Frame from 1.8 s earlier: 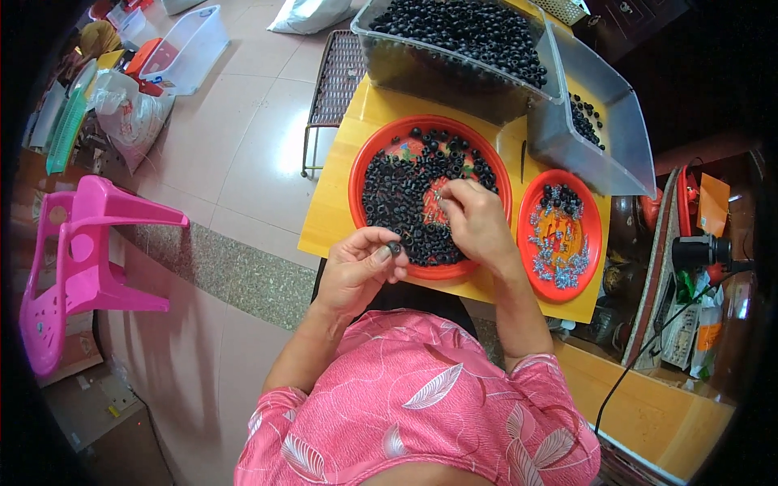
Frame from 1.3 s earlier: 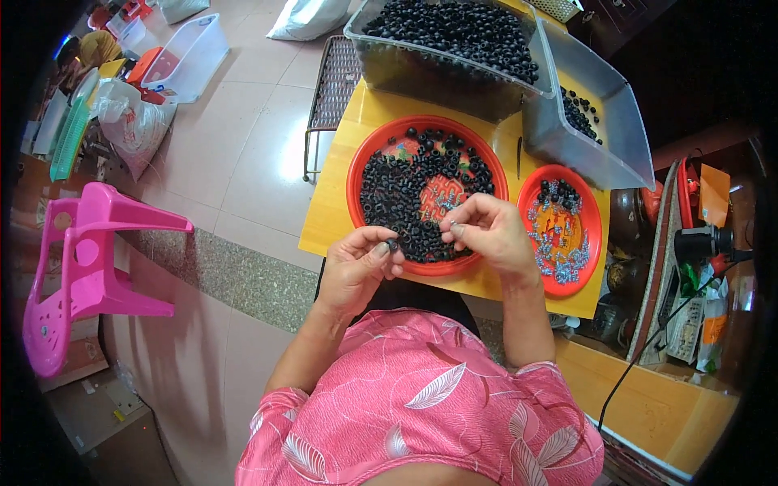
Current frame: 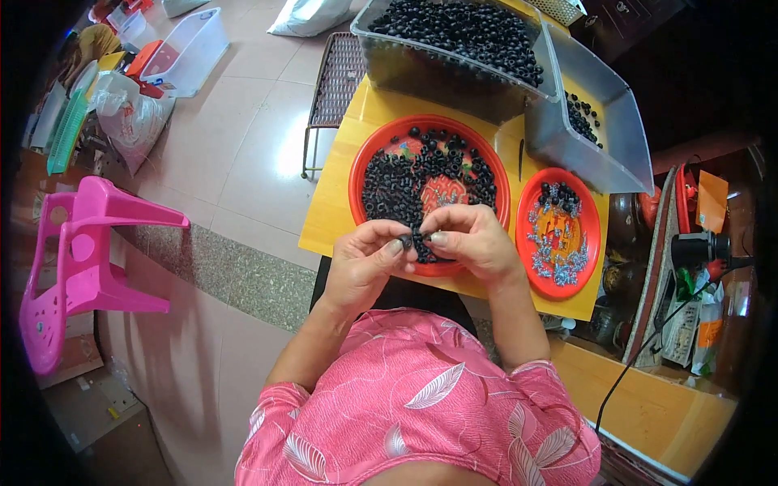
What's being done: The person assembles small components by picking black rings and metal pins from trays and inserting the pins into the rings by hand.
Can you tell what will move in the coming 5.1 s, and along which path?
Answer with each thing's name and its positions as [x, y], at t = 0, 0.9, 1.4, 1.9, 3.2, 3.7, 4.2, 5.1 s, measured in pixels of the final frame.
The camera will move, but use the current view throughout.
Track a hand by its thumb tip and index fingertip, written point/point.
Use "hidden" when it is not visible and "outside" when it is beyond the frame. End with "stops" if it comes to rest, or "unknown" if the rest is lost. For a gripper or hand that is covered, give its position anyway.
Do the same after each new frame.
black plastic ring: [405, 241] [416, 249] [419, 257] [430, 277] [436, 281] [432, 257] hidden hidden
left hand: [395, 242]/[404, 227] [410, 256]/[415, 239] [420, 265]/[421, 251] [432, 281]/[433, 264] [435, 284]/[436, 267] [433, 265]/[435, 247] [400, 165]/[408, 146] [395, 149]/[401, 144]
right hand: [434, 238]/[425, 227] [437, 246]/[432, 242] [433, 256]/[428, 247] [440, 275]/[423, 271] [446, 278]/[430, 278] [440, 259]/[427, 261] [609, 136]/[597, 126] [492, 212]/[482, 210]

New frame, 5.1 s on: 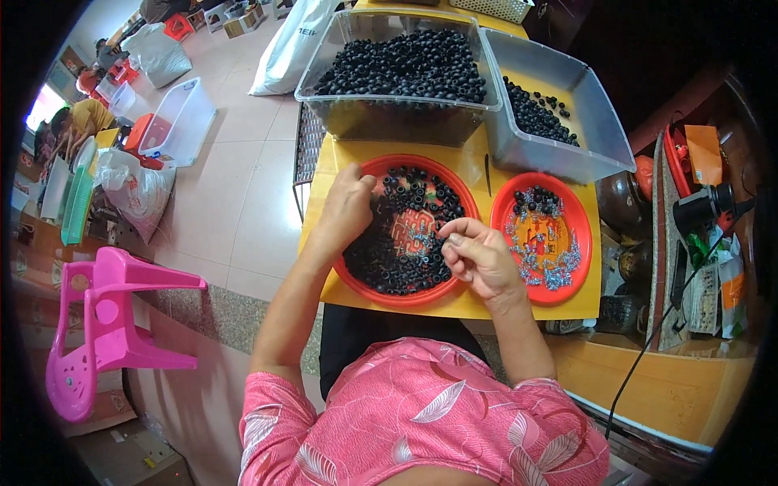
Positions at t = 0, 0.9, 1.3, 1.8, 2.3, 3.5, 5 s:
black plastic ring: hidden [391, 302] [394, 304] [403, 312] [387, 310] [387, 328] [352, 216]
left hand: [364, 193]/[369, 187] [393, 310]/[392, 296] [400, 311]/[392, 296] [410, 313]/[401, 309] [372, 303]/[384, 309] [385, 339]/[382, 318] [346, 222]/[351, 205]
right hand: [456, 235]/[445, 235] [395, 303]/[397, 306] [401, 300]/[397, 302] [411, 311]/[413, 318] [405, 225]/[409, 212] [408, 329]/[400, 326] [383, 184]/[381, 178]

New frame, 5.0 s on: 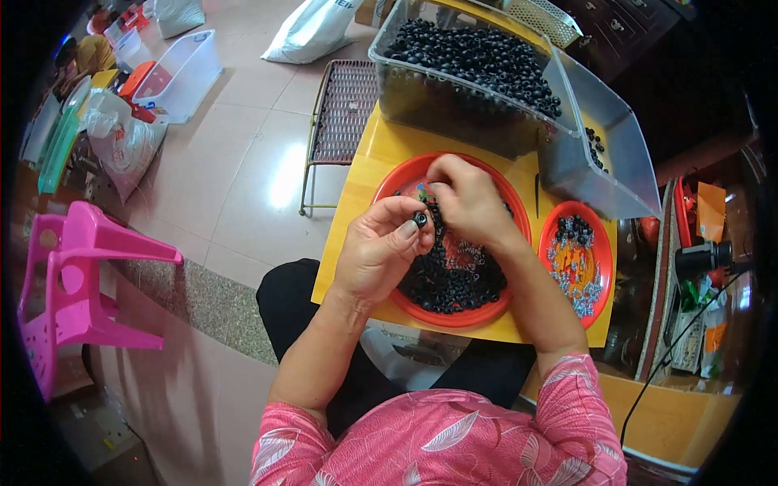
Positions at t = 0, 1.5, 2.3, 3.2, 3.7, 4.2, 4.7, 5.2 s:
black plastic ring: [419, 219] [460, 274] hidden hidden hidden hidden hidden hidden
black plastic ring: hidden hidden hidden [419, 217] [441, 241] [445, 256] [443, 253] [401, 210]
small metal pin: hidden hidden hidden [467, 227] [471, 254] [454, 252] hidden hidden
left hand: [412, 225]/[418, 205] [463, 285]/[466, 270] [395, 217]/[403, 211] [421, 223]/[424, 212] [429, 239]/[445, 224] [443, 266]/[442, 248] [443, 262]/[441, 244] [390, 211]/[402, 195]
right hand: [440, 185]/[438, 177] [474, 270]/[458, 273] [569, 217]/[569, 203] [473, 232]/[471, 227] [474, 257]/[471, 248] [459, 265]/[463, 255] [454, 272]/[454, 251] [464, 240]/[454, 232]

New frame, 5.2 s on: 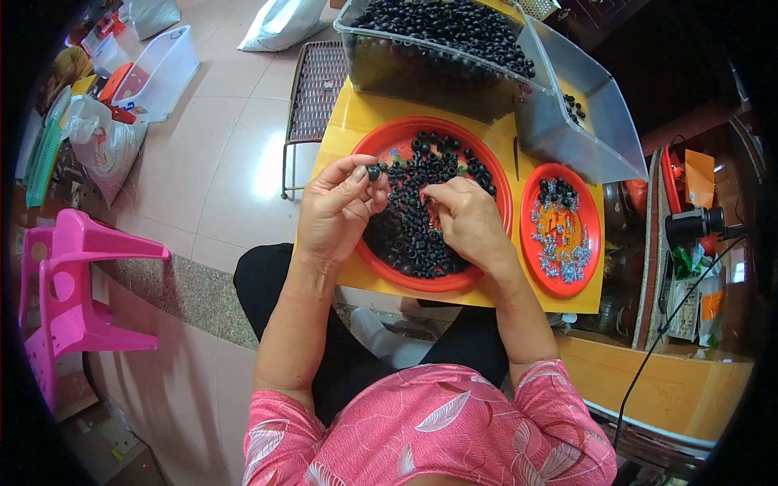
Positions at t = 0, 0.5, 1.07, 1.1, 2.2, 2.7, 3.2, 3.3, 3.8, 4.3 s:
black plastic ring: [372, 173] [390, 183] [421, 211] [422, 211] [426, 222] [431, 224] hidden hidden hidden hidden
left hand: [360, 174]/[372, 158] [381, 187]/[391, 169] [417, 219]/[422, 197] [418, 220]/[423, 198] [426, 231]/[432, 217] [430, 233]/[436, 215] [391, 202]/[402, 192] [406, 197]/[418, 191] [417, 208]/[425, 205] [420, 201]/[430, 191]
right hand: [442, 204]/[431, 195] [434, 201]/[434, 196] [452, 212]/[443, 202] [453, 211]/[445, 202] [439, 225]/[425, 215] [444, 225]/[437, 223] [606, 153]/[615, 144] [584, 187]/[587, 178] [548, 233]/[546, 219] [553, 220]/[551, 215]

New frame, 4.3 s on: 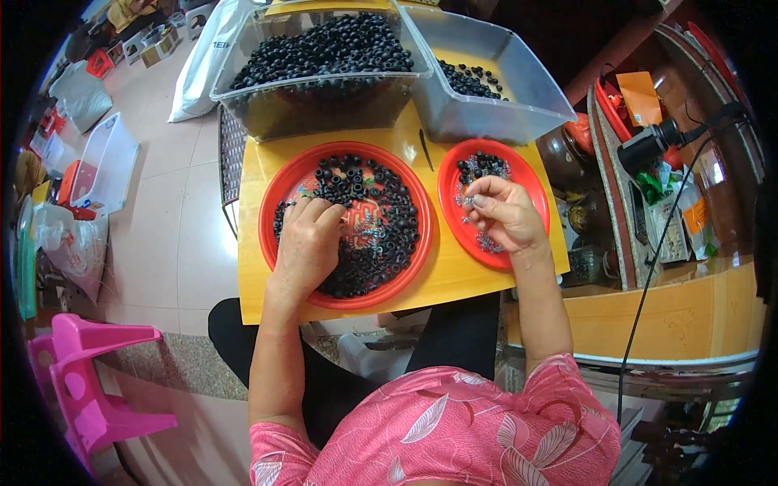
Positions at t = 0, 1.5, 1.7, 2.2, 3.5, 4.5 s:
black plastic ring: hidden hidden hidden hidden [338, 222] [289, 200]
small metal pin: [469, 200] [395, 209] [394, 209] [374, 206] [345, 220] hidden
left hand: [337, 225]/[342, 214] [326, 192]/[328, 177] [311, 178]/[317, 166] [311, 196]/[313, 185] [326, 225]/[335, 207] [275, 200]/[286, 191]
right hand: [475, 200]/[472, 195] [406, 211]/[405, 202] [404, 210]/[405, 202] [383, 208]/[382, 204] [358, 220]/[356, 213] [355, 224]/[348, 216]

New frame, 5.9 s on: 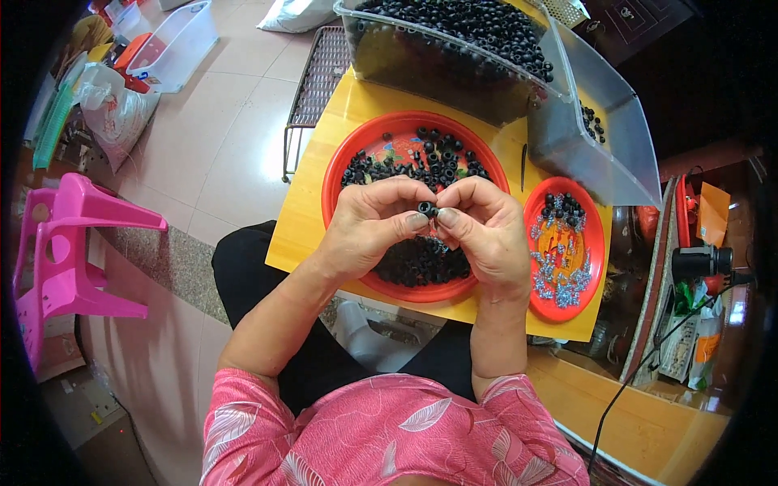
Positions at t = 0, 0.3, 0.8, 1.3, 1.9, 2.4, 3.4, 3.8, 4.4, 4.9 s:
black plastic ring: [427, 209] [429, 218] [430, 211] [432, 213] [433, 225] [482, 187] hidden hidden hidden hidden
small metal pin: hidden hidden hidden hidden hidden hidden hidden hidden [446, 187] [442, 202]
left hand: [427, 218]/[434, 202] [426, 226]/[435, 206] [424, 218]/[437, 200] [426, 221]/[433, 203] [422, 229]/[438, 217] [391, 188]/[392, 158] [406, 161]/[429, 149] [393, 177]/[403, 174] [423, 193]/[430, 183] [434, 200]/[436, 199]
right hand: [443, 212]/[443, 202] [444, 215]/[436, 206] [451, 210]/[435, 200] [454, 204]/[450, 204] [453, 223]/[430, 214] [492, 191]/[477, 176] [474, 215]/[481, 210] [468, 212]/[455, 202] [449, 195]/[452, 187] [442, 208]/[442, 190]

